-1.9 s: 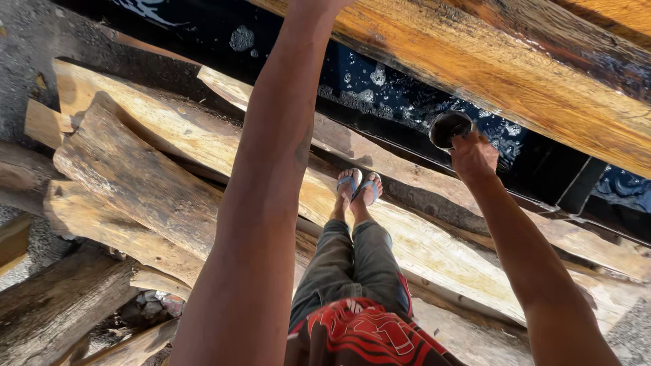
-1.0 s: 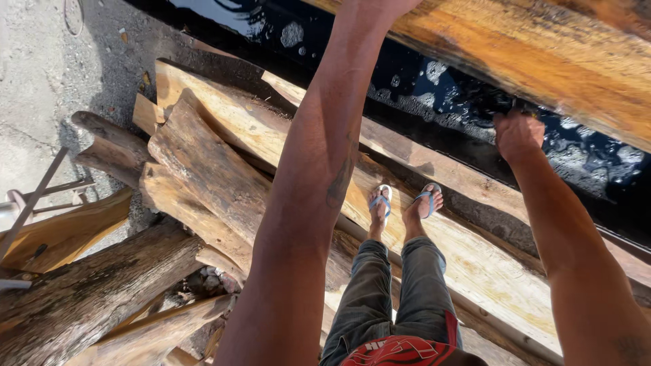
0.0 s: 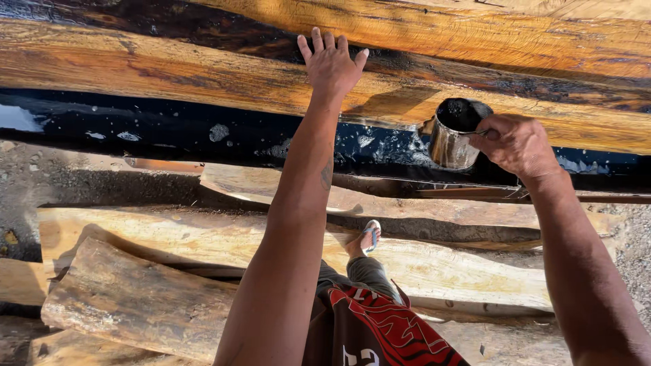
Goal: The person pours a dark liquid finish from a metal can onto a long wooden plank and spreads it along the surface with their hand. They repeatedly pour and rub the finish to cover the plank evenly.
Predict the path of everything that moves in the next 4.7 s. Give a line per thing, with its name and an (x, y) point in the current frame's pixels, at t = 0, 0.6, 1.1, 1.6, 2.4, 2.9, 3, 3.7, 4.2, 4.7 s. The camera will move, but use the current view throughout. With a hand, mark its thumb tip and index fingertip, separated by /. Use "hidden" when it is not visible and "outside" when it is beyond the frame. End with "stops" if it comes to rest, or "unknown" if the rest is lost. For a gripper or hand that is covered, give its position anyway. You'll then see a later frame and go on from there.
metal can with handle: (458, 133) (463, 101) (462, 100) (461, 101) (441, 90) (405, 84) (403, 82) (367, 74) (352, 81) (347, 78)
left hand: (362, 51)/(339, 36) (363, 51)/(341, 33) (364, 52)/(342, 33) (365, 52)/(342, 34) (251, 33)/outside unknown
right hand: (473, 141)/(481, 137) (461, 107)/(481, 89) (455, 104)/(473, 79) (456, 101)/(469, 81) (430, 95)/(442, 75) (389, 82)/(401, 65) (385, 80)/(395, 62) (351, 73)/(358, 53) (345, 69)/(346, 64) (334, 65)/(336, 56)

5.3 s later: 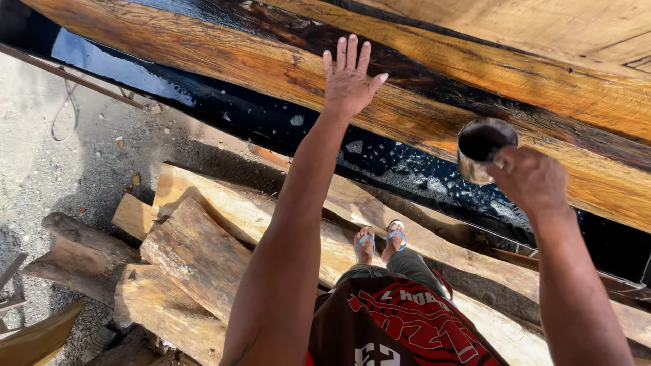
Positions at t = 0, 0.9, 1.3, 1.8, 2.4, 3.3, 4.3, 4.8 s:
metal can with handle: (484, 150) (489, 203) (464, 199) (472, 201) outside (614, 137) (551, 118) (584, 71)
left hand: (386, 74)/(368, 40) (362, 91)/(344, 59) (362, 93)/(342, 61) (366, 86)/(348, 55) (373, 81)/(353, 50) (367, 86)/(347, 53) (376, 84)/(355, 54) (379, 81)/(359, 49)
right hand: (487, 168)/(500, 161) (466, 197)/(468, 196) (453, 198)/(453, 197) (481, 219)/(486, 211) outside (620, 152)/(616, 139) (540, 116)/(546, 102) (603, 82)/(616, 74)

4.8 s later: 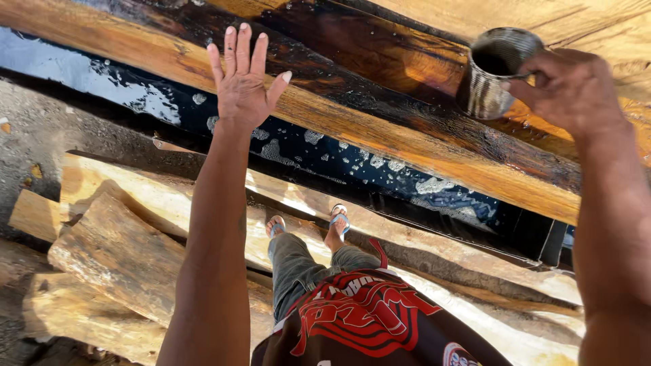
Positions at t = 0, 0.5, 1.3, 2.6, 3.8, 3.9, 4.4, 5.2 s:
metal can with handle: (496, 73) (479, 139) (428, 176) (357, 172) (453, 78) (431, 77) (333, 36) (422, 69)
left hand: (288, 75)/(262, 34) (300, 67)/(276, 25) (296, 71)/(287, 33) (280, 104)/(253, 48) (234, 46)/(192, 9) stops
right hand: (513, 87)/(525, 78) (458, 141)/(478, 111) (428, 197)/(444, 191) (364, 184)/(363, 179) (445, 85)/(450, 63) (415, 84)/(420, 60) (325, 50)/(338, 32) (416, 85)/(424, 66)

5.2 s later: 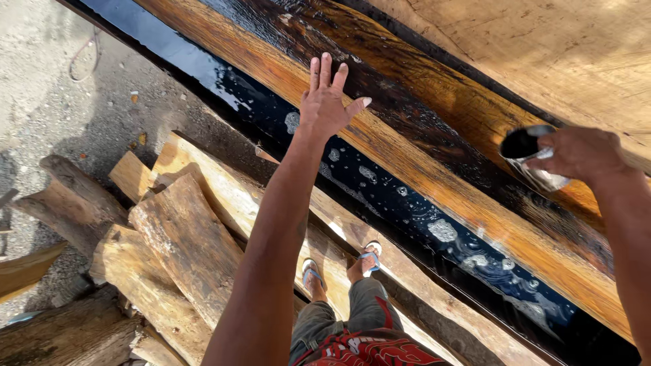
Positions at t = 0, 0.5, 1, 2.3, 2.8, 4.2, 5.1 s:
metal can with handle: (534, 158) (515, 159) (496, 164) (439, 238) (426, 225) (458, 228) (474, 189)
left hand: (366, 102)/(343, 64) (371, 95)/(352, 59) (372, 87)/(366, 59) (354, 108)/(344, 77) (345, 113)/(338, 78) unknown
right hand: (524, 172)/(536, 154) (497, 163)/(512, 130) (472, 164)/(493, 125) (440, 247)/(442, 241) (415, 229)/(417, 229) (464, 240)/(475, 240) (467, 194)/(487, 186)

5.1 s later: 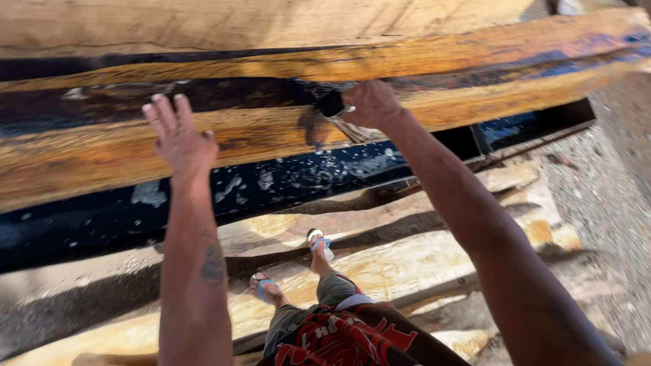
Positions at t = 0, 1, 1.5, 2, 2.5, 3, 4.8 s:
metal can with handle: (344, 115) (292, 115) (287, 115) (276, 110) (234, 110) (229, 110) (256, 187)
left hand: (208, 131)/(177, 92) (208, 140)/(187, 97) (200, 138)/(184, 98) (28, 114)/outside (27, 121)/outside (35, 124)/outside unknown
right hand: (344, 121)/(348, 107) (285, 113)/(290, 102) (275, 112)/(280, 96) (261, 108)/(266, 88) (218, 107)/(220, 90) (217, 112)/(214, 93) (273, 202)/(266, 195)

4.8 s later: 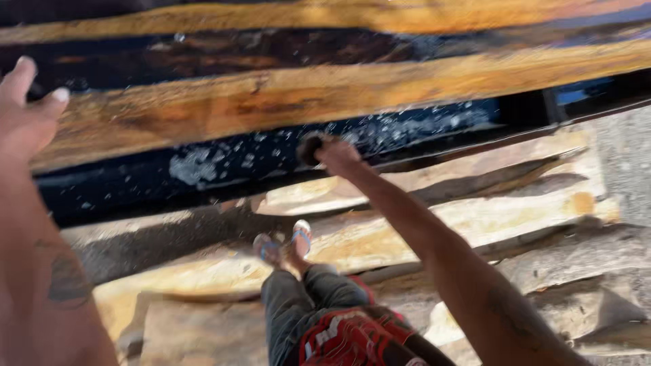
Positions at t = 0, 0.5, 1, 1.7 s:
metal can with handle: (312, 149) (317, 143) (284, 146) (301, 102)
right hand: (329, 166)/(322, 158) (313, 146)/(324, 146) (292, 154)/(291, 153) (317, 109)/(325, 100)

